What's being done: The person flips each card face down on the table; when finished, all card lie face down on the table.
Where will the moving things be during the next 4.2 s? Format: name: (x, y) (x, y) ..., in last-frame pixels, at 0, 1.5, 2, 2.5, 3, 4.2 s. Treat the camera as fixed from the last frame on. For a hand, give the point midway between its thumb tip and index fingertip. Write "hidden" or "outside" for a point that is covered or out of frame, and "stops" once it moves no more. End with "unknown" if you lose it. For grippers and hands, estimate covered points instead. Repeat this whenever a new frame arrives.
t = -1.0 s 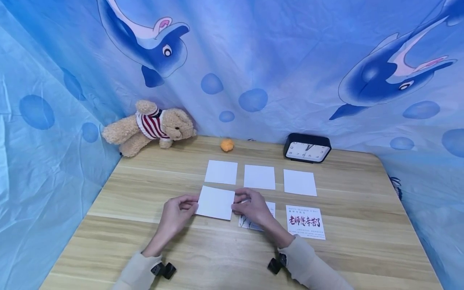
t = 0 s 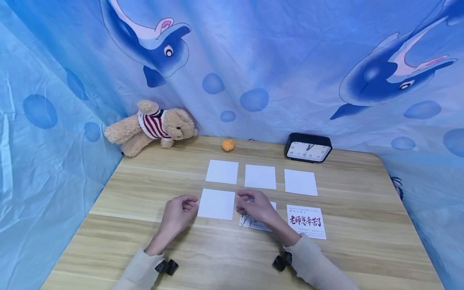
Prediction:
left hand: (190, 205) (237, 211) (241, 214) (242, 215) (246, 217) (259, 214)
right hand: (233, 198) (279, 209) (279, 213) (276, 213) (279, 210) (265, 212)

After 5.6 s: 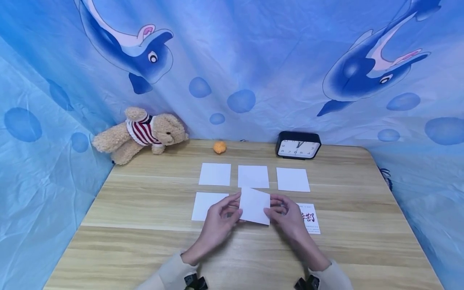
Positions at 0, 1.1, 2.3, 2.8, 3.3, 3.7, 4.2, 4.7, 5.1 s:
left hand: (238, 206) (234, 213) (235, 216) (241, 212) (261, 217) (276, 222) (284, 222) stops
right hand: (264, 204) (267, 207) (264, 206) (268, 207) (283, 207) (297, 208) (311, 212) (311, 214) (315, 213)

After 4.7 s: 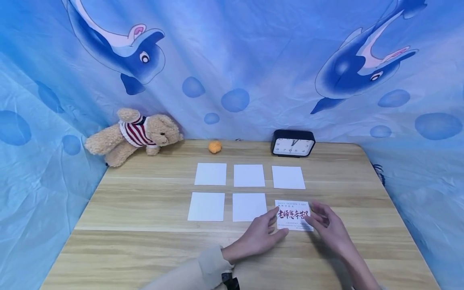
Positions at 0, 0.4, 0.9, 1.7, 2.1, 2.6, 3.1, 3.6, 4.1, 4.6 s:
card with red calligraphy: (294, 215) (294, 215) (293, 216) (295, 214) (293, 212) (290, 214) (291, 210) (291, 208) stops
left hand: (281, 220) (281, 222) (284, 225) (289, 224) (290, 217) (286, 216) (280, 210) (274, 207) stops
right hand: (306, 211) (310, 211) (312, 208) (304, 207) (293, 210) (291, 210) (295, 209) (303, 210) (306, 206) (305, 205)

